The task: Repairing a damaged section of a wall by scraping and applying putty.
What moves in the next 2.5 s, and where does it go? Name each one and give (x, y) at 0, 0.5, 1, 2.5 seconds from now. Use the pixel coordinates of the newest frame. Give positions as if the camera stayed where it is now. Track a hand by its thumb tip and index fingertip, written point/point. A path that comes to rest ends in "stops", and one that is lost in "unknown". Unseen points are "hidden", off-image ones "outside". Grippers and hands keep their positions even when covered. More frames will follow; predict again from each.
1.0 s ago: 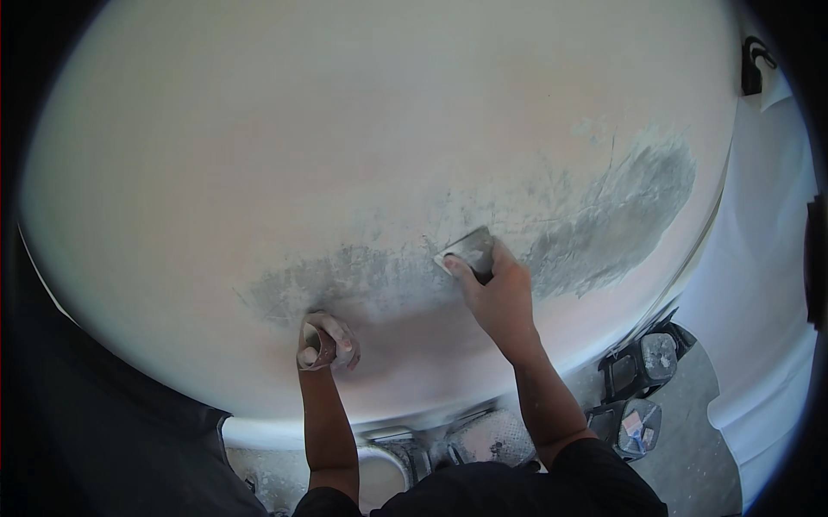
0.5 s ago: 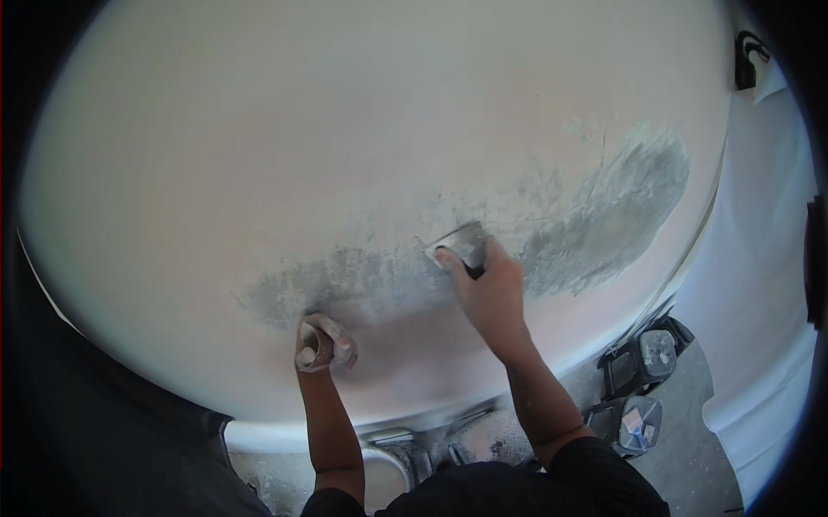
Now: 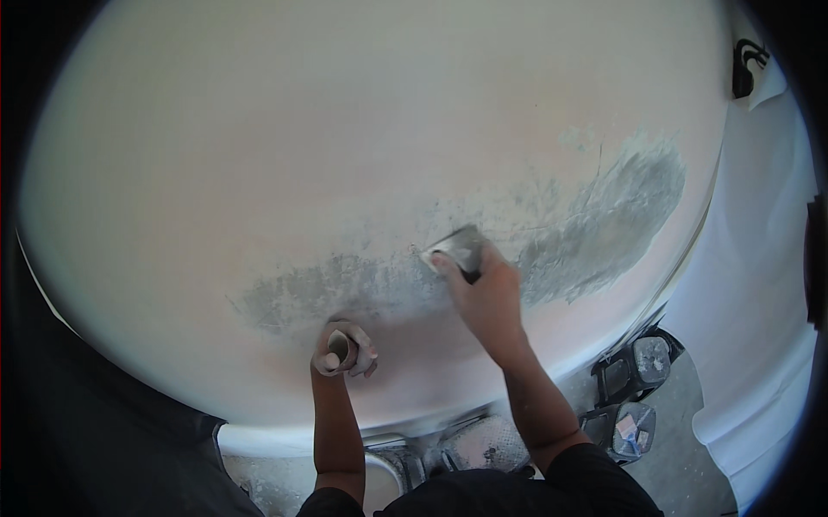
metal putty scraper: (455, 251) (445, 241) (438, 233) (447, 244)
right hand: (438, 256)/(464, 263) (431, 252)/(462, 259) (423, 245)/(453, 251) (425, 246)/(453, 258)

